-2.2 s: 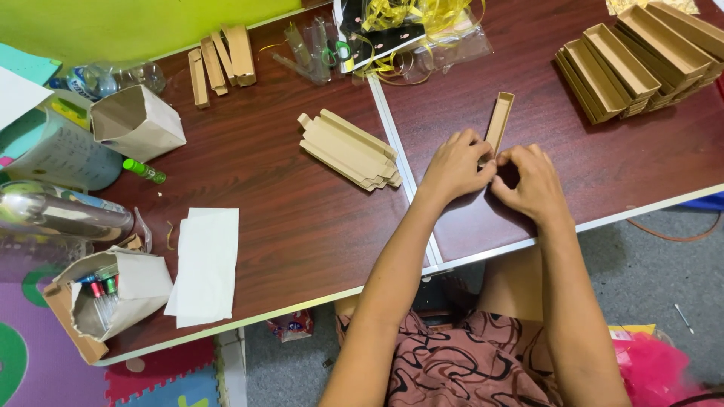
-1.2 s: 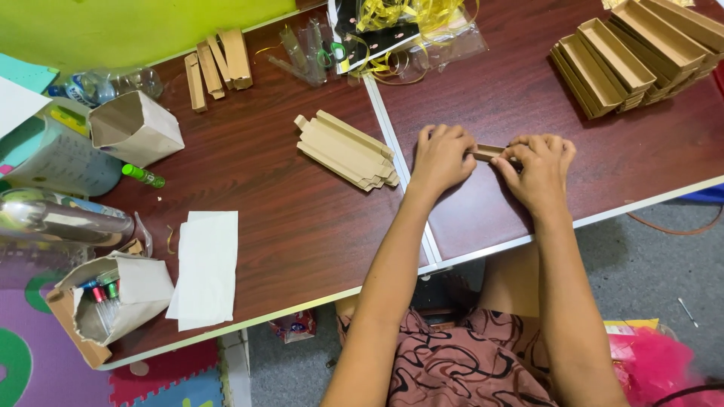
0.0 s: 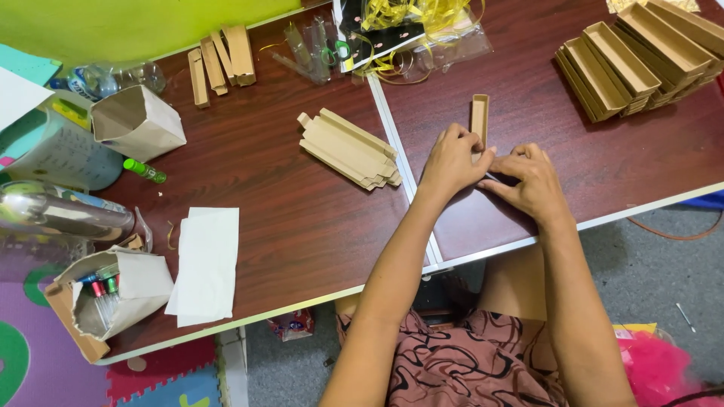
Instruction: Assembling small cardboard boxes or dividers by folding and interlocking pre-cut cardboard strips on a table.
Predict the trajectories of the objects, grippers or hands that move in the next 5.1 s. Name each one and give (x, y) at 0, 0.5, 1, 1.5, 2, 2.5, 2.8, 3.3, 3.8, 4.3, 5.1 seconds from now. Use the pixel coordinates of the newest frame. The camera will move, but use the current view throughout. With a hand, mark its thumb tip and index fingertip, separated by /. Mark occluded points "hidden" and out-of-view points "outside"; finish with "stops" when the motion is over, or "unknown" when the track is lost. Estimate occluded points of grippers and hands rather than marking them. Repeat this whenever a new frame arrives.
narrow brown cardboard tray: (478, 136) (488, 138) (486, 148) (484, 146) (491, 150) (485, 143) (485, 143) (491, 144) (496, 153) (488, 150) (487, 143)
left hand: (491, 155)/(478, 153) (474, 161)/(474, 155) (465, 157)/(469, 156) (454, 152)/(455, 147) (480, 159)/(489, 155) (457, 150)/(458, 138) (457, 148)/(459, 129) (453, 149)/(463, 134) (488, 165)/(486, 159) (476, 157)/(478, 153) (446, 142)/(459, 126)
right hand: (484, 183)/(487, 170) (506, 159)/(512, 154) (520, 159)/(533, 140) (510, 159)/(514, 157) (504, 162)/(501, 157) (510, 158)/(510, 153) (508, 159)/(509, 154) (516, 156)/(515, 151) (506, 164)/(508, 161) (507, 162)/(506, 153) (514, 159)/(515, 154)

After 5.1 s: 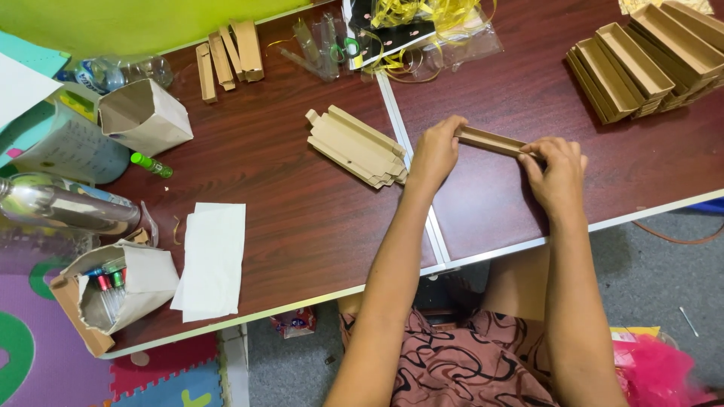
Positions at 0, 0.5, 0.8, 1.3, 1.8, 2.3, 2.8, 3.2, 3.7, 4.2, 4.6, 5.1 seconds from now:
narrow brown cardboard tray: (496, 142) (499, 147) (504, 153) (502, 151) (497, 146) (505, 154) (564, 99) (612, 66) (604, 65) stops
left hand: (454, 141)/(467, 125) (478, 151)/(479, 145) (495, 159)/(498, 154) (488, 154)/(490, 151) (463, 147)/(466, 145) (497, 162)/(502, 155) (499, 147)/(505, 121) (496, 143)/(502, 120) (497, 144)/(503, 119) (488, 151)/(492, 134) (496, 147)/(499, 123) (494, 147)/(498, 124)
right hand: (522, 159)/(524, 154) (514, 160)/(515, 156) (512, 163)/(511, 159) (516, 161)/(519, 158) (517, 161)/(522, 158) (510, 164)/(511, 160) (585, 132)/(584, 133) (626, 94)/(629, 95) (612, 90)/(629, 85) (395, 149)/(395, 143) (348, 176)/(361, 167) (355, 171)/(366, 173)

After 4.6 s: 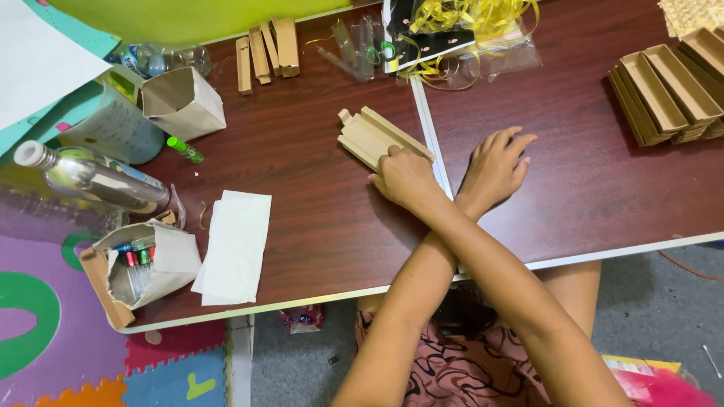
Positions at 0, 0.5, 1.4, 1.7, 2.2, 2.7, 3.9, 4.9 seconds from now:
foldable brown cardboard tray blank: (386, 144) (384, 145) (553, 132) (541, 143) (539, 152) stops
left hand: (527, 162)/(533, 138) (526, 161)/(531, 138) (498, 143)/(496, 109) (513, 164)/(519, 156) (516, 162)/(514, 161) (500, 157)/(501, 151) (509, 154)/(520, 141) (519, 172)/(528, 150)
right hand: (375, 178)/(388, 170) (382, 173)/(393, 177) (584, 149)/(575, 146) (556, 171)/(557, 166) (555, 166)/(562, 165) (549, 165)/(541, 165) (533, 166)/(558, 140) (527, 165)/(538, 144)

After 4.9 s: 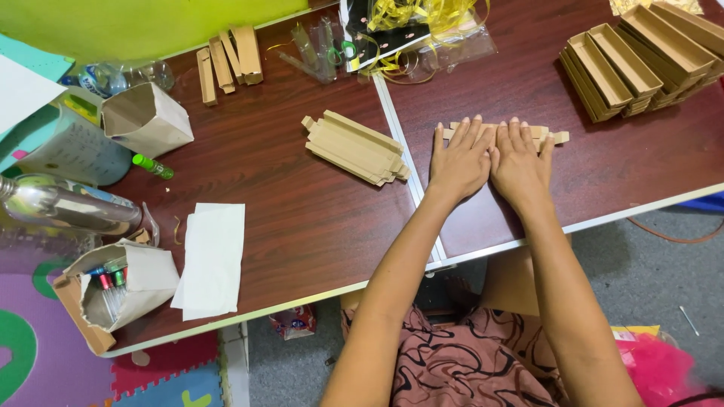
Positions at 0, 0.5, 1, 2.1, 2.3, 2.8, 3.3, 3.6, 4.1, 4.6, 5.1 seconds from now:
foldable brown cardboard tray blank: (499, 136) (496, 136) (495, 137) (495, 146) (495, 138) (485, 155) (481, 168) (480, 168) (479, 173) stops
left hand: (485, 155)/(492, 133) (488, 157)/(492, 128) (483, 148)/(487, 139) (482, 148)/(484, 142) (479, 150)/(481, 137) (491, 156)/(491, 139) (482, 155)/(477, 124) (492, 157)/(485, 125) (485, 159)/(486, 133) (476, 158)/(480, 130) (479, 160)/(483, 120)
right hand: (493, 148)/(502, 126) (494, 150)/(498, 130) (500, 145)/(503, 146) (508, 145)/(505, 140) (528, 129)/(532, 126) (494, 138)/(509, 121) (488, 152)/(496, 127) (490, 152)/(496, 126) (493, 142)/(499, 122) (497, 136)/(493, 130) (487, 135)/(492, 135)

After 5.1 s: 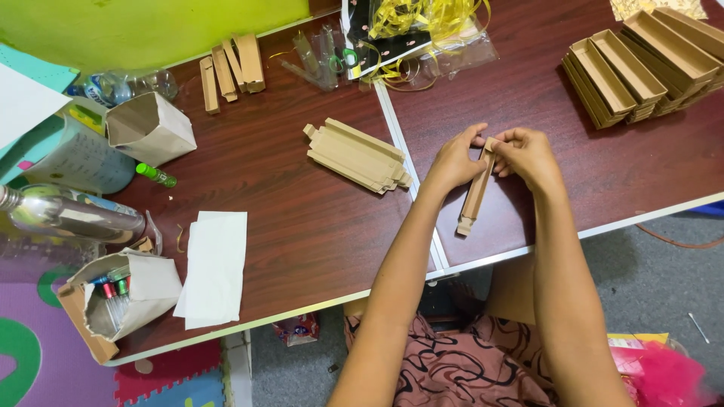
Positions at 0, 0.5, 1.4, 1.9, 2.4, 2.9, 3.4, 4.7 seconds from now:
foldable brown cardboard tray blank: (477, 182) (483, 185) (521, 169) (496, 151) (493, 168) (488, 183) (488, 187) (491, 188)
left hand: (482, 166)/(486, 127) (484, 166)/(493, 135) (479, 157)/(493, 128) (480, 176)/(488, 147) (493, 169)/(489, 165) (482, 175)/(490, 145) (485, 177)/(485, 144) (490, 178)/(485, 147)
right hand: (490, 142)/(495, 141) (497, 141)/(493, 140) (494, 165)/(498, 148) (523, 136)/(538, 132) (499, 155)/(512, 135) (490, 162)/(497, 144) (495, 153)/(493, 139) (487, 150)/(485, 144)

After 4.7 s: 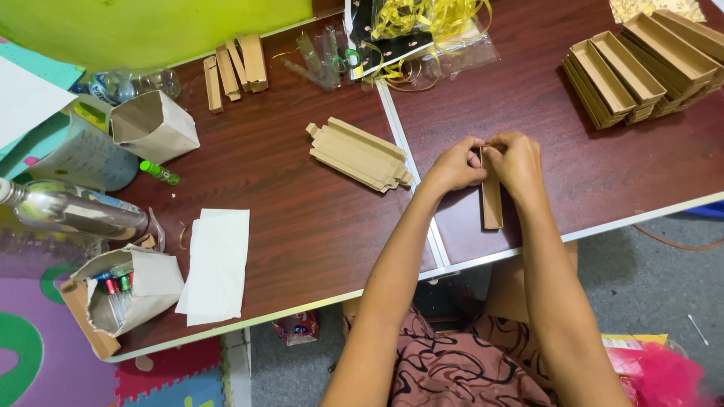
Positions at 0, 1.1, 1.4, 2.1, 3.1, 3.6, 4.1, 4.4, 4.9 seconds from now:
foldable brown cardboard tray blank: (491, 189) (485, 154) (489, 151) (481, 151) (486, 155) (493, 153) (497, 155) (491, 152) (502, 148)
left hand: (490, 179)/(485, 148) (466, 161)/(467, 158) (469, 162)/(468, 157) (483, 159)/(475, 156) (470, 162)/(472, 159) (472, 162)/(476, 158) (480, 163)/(482, 158) (476, 163)/(480, 159) (465, 166)/(471, 147)
right hand: (488, 151)/(485, 145) (496, 164)/(498, 159) (505, 160)/(505, 155) (480, 152)/(479, 147) (502, 165)/(498, 157) (509, 164)/(508, 151) (514, 163)/(516, 159) (502, 163)/(502, 157) (505, 161)/(504, 155)

